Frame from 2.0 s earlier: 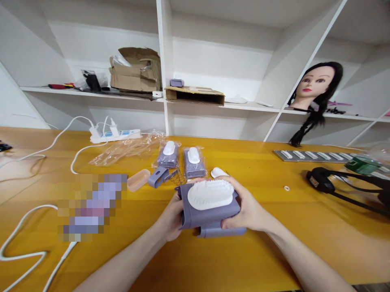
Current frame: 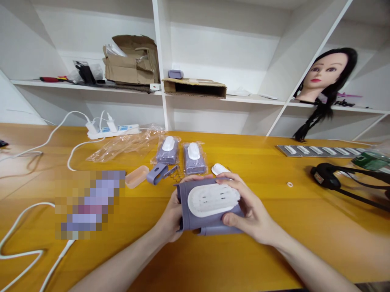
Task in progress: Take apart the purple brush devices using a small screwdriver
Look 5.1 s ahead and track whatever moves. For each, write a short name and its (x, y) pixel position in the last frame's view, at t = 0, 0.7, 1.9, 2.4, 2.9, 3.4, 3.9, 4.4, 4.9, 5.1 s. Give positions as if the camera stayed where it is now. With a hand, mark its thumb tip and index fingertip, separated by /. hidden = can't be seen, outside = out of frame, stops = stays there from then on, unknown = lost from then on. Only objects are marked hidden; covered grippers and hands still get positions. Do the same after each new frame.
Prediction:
purple casing with white brush: (208, 204) (213, 209) (210, 210) (212, 201) (211, 202) (210, 210) (211, 200) (218, 182) (212, 185) (204, 181)
left hand: (202, 199)/(203, 178) (208, 205)/(207, 182) (202, 205)/(205, 180) (208, 198)/(207, 176) (204, 196)/(207, 177) (203, 211)/(209, 184) (205, 197)/(208, 169) (189, 174)/(195, 178) (195, 179)/(191, 190) (186, 176)/(186, 181)
right hand: (223, 221)/(220, 186) (220, 236)/(217, 181) (215, 233)/(214, 182) (223, 208)/(219, 173) (217, 225)/(214, 174) (215, 235)/(215, 181) (217, 223)/(217, 173) (217, 200)/(225, 165) (217, 202)/(220, 166) (230, 189)/(223, 164)

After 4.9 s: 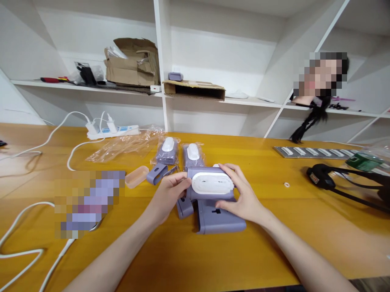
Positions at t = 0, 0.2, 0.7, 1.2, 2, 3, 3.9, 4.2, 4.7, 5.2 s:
purple casing with white brush: (210, 183) (203, 180) (161, 184) (181, 185) (216, 187) (206, 192) (204, 194) (203, 193) (201, 185) (202, 182)
left hand: (194, 178)/(190, 189) (186, 175)/(185, 180) (162, 166)/(169, 174) unknown
right hand: (216, 201)/(218, 166) (228, 187)/(221, 163) (233, 198)/(219, 166) (234, 201)/(219, 168) (238, 191)/(218, 177) (222, 209)/(214, 170) (212, 219)/(210, 171) (210, 216)/(208, 170) (208, 206)/(206, 164) (207, 204)/(208, 164)

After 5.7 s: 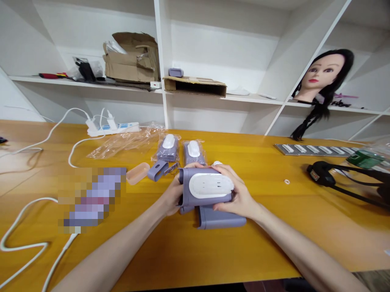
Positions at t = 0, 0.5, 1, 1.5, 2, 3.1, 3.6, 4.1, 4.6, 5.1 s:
purple casing with white brush: (207, 188) (206, 185) (207, 185) (211, 190) (213, 198) (229, 194) (229, 193) (221, 185) (205, 184) (206, 189)
left hand: (200, 186)/(203, 170) (197, 183)/(202, 166) (200, 183)/(205, 165) (204, 190)/(210, 170) (208, 196)/(212, 174) (229, 227)/(216, 160) (230, 225)/(211, 161) (224, 212)/(204, 157) (202, 180)/(204, 164) (203, 183)/(206, 169)
right hand: (212, 211)/(213, 167) (210, 207)/(212, 165) (213, 207)/(213, 166) (218, 214)/(216, 168) (218, 219)/(217, 170) (226, 200)/(212, 166) unknown

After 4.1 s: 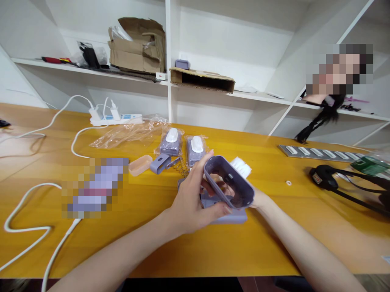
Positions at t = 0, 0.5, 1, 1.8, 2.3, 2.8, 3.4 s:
purple casing with white brush: (228, 182) (209, 180) (210, 185) (207, 183) (212, 181) (214, 191) (212, 188)
left hand: (229, 209)/(211, 153) (207, 176)/(208, 160) (208, 179)/(212, 165) (200, 168)/(207, 161) (211, 180)/(213, 158) (215, 185)/(218, 168) (211, 182)/(215, 166)

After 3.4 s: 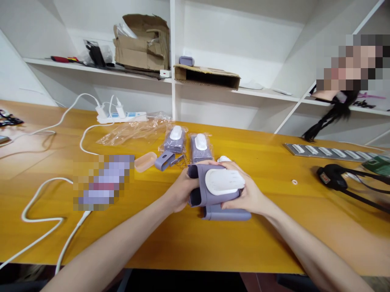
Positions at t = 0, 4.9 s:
right hand: (221, 209)/(218, 163) (249, 194)/(238, 192)

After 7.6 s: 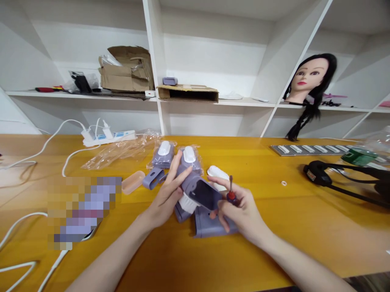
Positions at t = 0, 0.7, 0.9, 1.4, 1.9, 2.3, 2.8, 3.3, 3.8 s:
purple casing with white brush: (200, 193) (173, 174) (171, 175) (176, 182) (176, 183) (173, 181) (174, 182) (174, 182) (170, 179)
small red-handled screwdriver: (231, 194) (202, 203) (194, 206) (191, 206) hidden hidden hidden (183, 204) (183, 204)
left hand: (182, 188)/(191, 169) (160, 166)/(176, 163) (157, 167)/(172, 162) (159, 169)/(178, 167) (163, 170)/(181, 169) (160, 170)/(177, 169) (159, 171)/(179, 169) (159, 172)/(179, 171) (152, 169)/(173, 165)
right hand: (218, 203)/(206, 177) (210, 211)/(198, 193) (208, 213)/(195, 203) (201, 218)/(190, 208) (200, 212)/(187, 209) (193, 211)/(186, 213) (194, 209)/(190, 215) (191, 216)/(185, 213) (187, 218)/(180, 205)

